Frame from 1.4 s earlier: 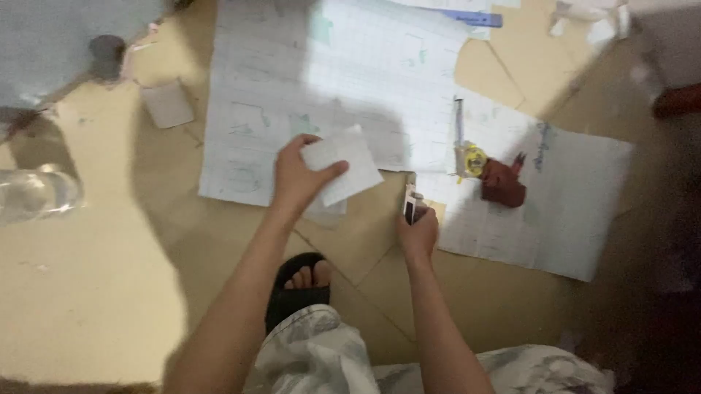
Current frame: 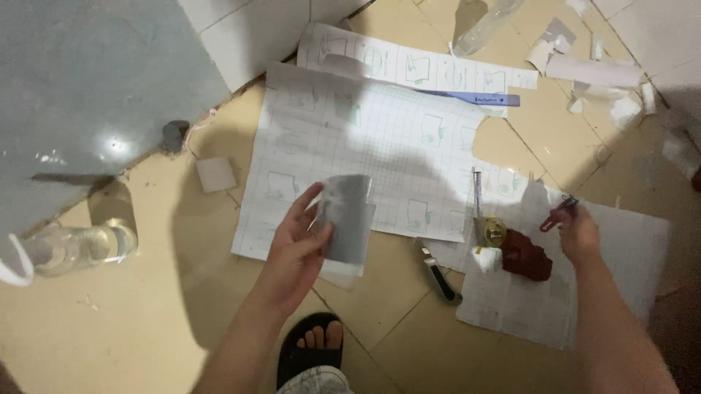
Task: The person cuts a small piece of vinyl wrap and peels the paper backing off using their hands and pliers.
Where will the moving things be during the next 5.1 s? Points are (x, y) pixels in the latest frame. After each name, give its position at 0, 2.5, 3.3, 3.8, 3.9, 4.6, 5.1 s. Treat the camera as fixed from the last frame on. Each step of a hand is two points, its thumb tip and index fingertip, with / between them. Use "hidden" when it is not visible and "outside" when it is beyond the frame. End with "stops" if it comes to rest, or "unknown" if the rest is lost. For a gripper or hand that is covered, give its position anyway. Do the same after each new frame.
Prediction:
small gray vinyl square with grid paper backing: (346, 218) outside outside hidden hidden hidden hidden
red-handled snips: (560, 213) hidden outside hidden hidden hidden hidden
left hand: (330, 232)/(323, 186) outside outside/(291, 15) unknown
right hand: (567, 228)/(556, 213) outside outside unknown

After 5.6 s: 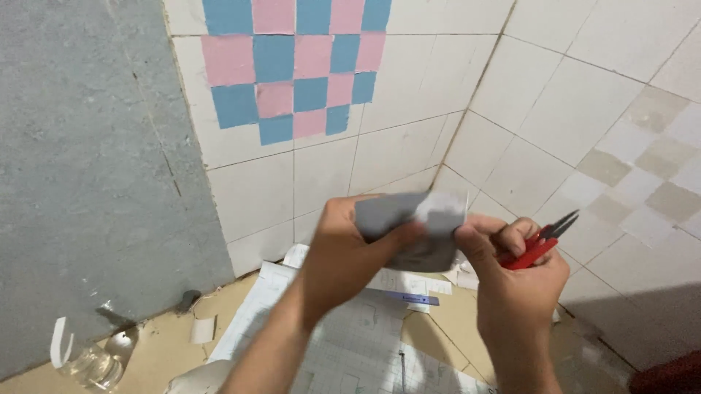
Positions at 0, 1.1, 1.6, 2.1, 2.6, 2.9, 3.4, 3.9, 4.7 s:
small gray vinyl square with grid paper backing: (413, 230) (440, 290) (405, 227) (394, 213) (387, 203) (388, 206) (385, 204) (389, 212) (389, 211)
red-handled snips: (541, 242) (606, 275) (498, 258) (482, 252) (463, 257) (463, 258) (477, 254) (467, 260) (467, 251)
left hand: (420, 233)/(419, 230) (457, 304)/(455, 229) (422, 219)/(418, 220) (415, 214)/(388, 189) (396, 199)/(368, 181) (404, 203)/(373, 183) (427, 215)/(392, 191) (419, 220)/(388, 194) (419, 218)/(390, 195)
right hand: (466, 236)/(507, 255) (501, 235)/(560, 265) (521, 235)/(477, 237) (494, 238)/(441, 231) (478, 240)/(438, 249) (476, 240)/(448, 272) (490, 241)/(453, 267) (481, 245)/(443, 261) (481, 244)/(443, 257)

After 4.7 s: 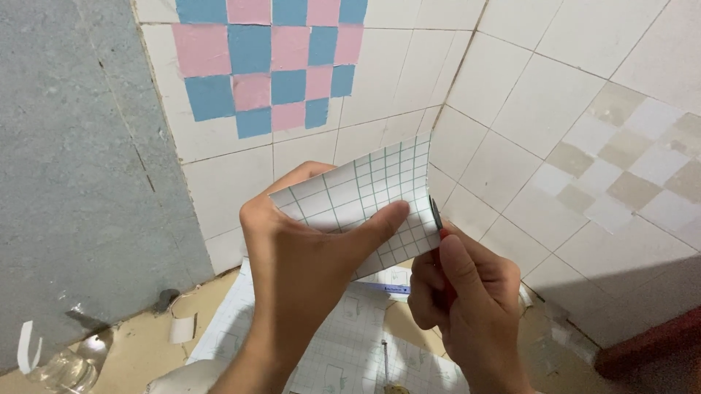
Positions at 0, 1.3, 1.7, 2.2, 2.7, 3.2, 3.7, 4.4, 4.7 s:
small gray vinyl square with grid paper backing: (366, 206) (375, 217) (384, 217) (391, 223) (397, 227) (387, 219) (401, 236) (389, 225) (385, 225)
red-handled snips: (442, 243) (445, 241) (454, 239) (457, 232) (458, 220) (452, 238) (458, 228) (447, 238) (446, 234)
left hand: (395, 212)/(366, 189) (403, 216)/(375, 200) (404, 211)/(380, 207) (414, 217)/(390, 229) (417, 223)/(393, 232) (402, 211)/(382, 220) (419, 232)/(395, 245) (401, 210)/(369, 258) (396, 209)/(377, 237)
right hand: (455, 236)/(420, 250) (456, 236)/(416, 234) (464, 234)/(432, 259) (469, 231)/(437, 258) (470, 227)/(429, 232) (464, 236)/(430, 262) (471, 237)/(438, 258) (458, 236)/(415, 239) (459, 235)/(435, 269)

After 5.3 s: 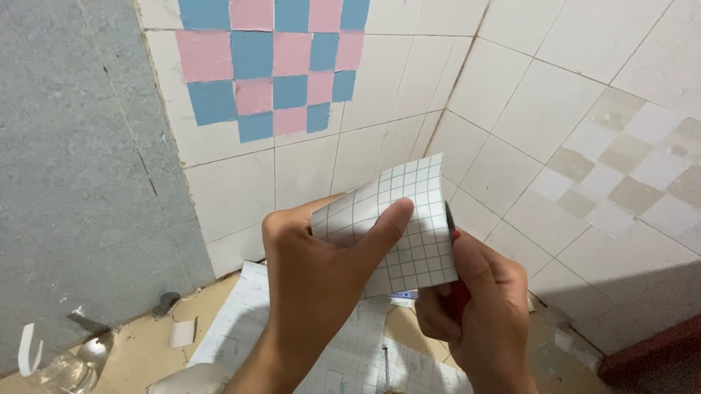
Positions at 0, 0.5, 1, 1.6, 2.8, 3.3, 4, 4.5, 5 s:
small gray vinyl square with grid paper backing: (392, 227) (400, 233) (394, 226) (409, 247) (388, 223) (397, 237) (390, 232) (400, 238) (420, 254)
red-handled snips: (455, 240) (459, 236) (459, 245) (462, 234) (453, 249) (455, 241) (452, 244) (455, 243) (474, 232)
left hand: (402, 211)/(376, 250) (411, 217)/(382, 259) (399, 210)/(377, 246) (419, 231)/(385, 272) (397, 210)/(370, 246) (409, 220)/(384, 258) (403, 217)/(386, 227) (410, 221)/(390, 246) (427, 239)/(403, 272)
right hand: (468, 241)/(427, 263) (469, 237)/(430, 256) (473, 241)/(433, 260) (475, 240)/(433, 249) (463, 247)/(424, 261) (466, 247)/(420, 249) (462, 249)/(416, 246) (465, 248)/(420, 233) (486, 241)/(445, 252)

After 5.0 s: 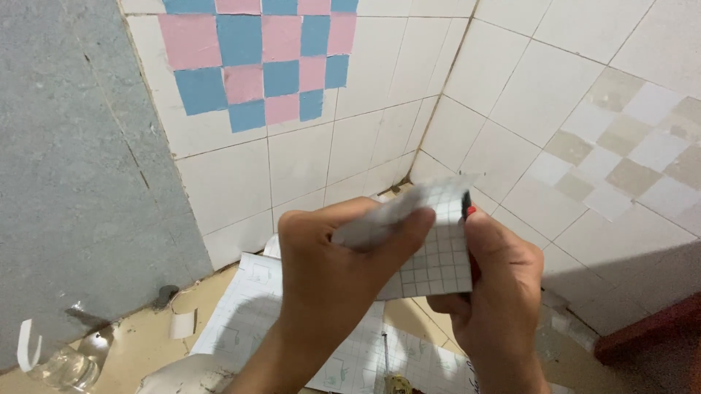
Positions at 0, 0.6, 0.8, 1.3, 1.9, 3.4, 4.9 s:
small gray vinyl square with grid paper backing: (414, 236) (395, 225) (397, 228) (401, 231) (390, 215) (406, 230) (370, 189)
red-handled snips: (470, 211) (453, 216) (453, 217) (455, 213) (452, 222) (462, 213) (433, 230)
left hand: (421, 220)/(397, 255) (404, 207)/(385, 238) (405, 207)/(386, 236) (412, 215)/(393, 244) (401, 203)/(380, 226) (419, 216)/(391, 253) (394, 203)/(368, 208)
right hand: (482, 220)/(441, 233) (463, 223)/(419, 215) (464, 224)/(421, 209) (465, 222)/(428, 227) (461, 228)/(421, 211) (475, 222)/(432, 217) (445, 229)/(410, 235)

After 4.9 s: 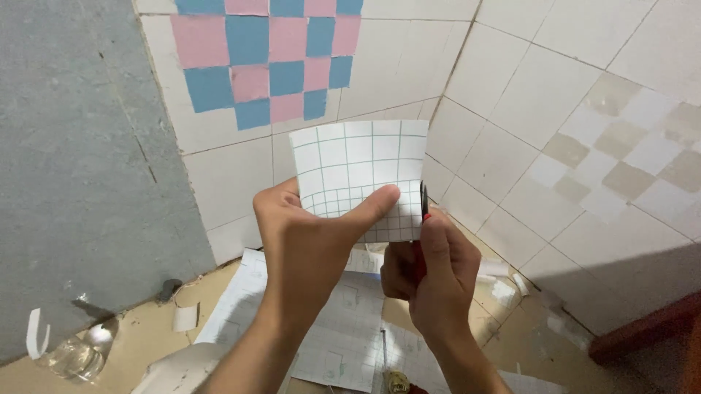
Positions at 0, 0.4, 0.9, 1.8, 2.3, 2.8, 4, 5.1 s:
small gray vinyl square with grid paper backing: (360, 181) (373, 182) (375, 184) (374, 185) (380, 193) (375, 190) (400, 189) (409, 205)
red-handled snips: (424, 221) (423, 221) (428, 210) (428, 209) (434, 204) (431, 204) (453, 210) (550, 215)
left hand: (385, 194)/(359, 199) (394, 197)/(362, 207) (400, 201)/(374, 203) (398, 201)/(370, 202) (403, 207)/(380, 209) (402, 205)/(380, 204) (407, 202)/(396, 194) (381, 216)/(414, 198)
right hand: (435, 220)/(401, 226) (435, 220)/(407, 241) (440, 215)/(406, 234) (438, 212)/(410, 237) (444, 211)/(417, 237) (441, 212)/(420, 242) (473, 197)/(435, 220) (476, 212)/(525, 223)

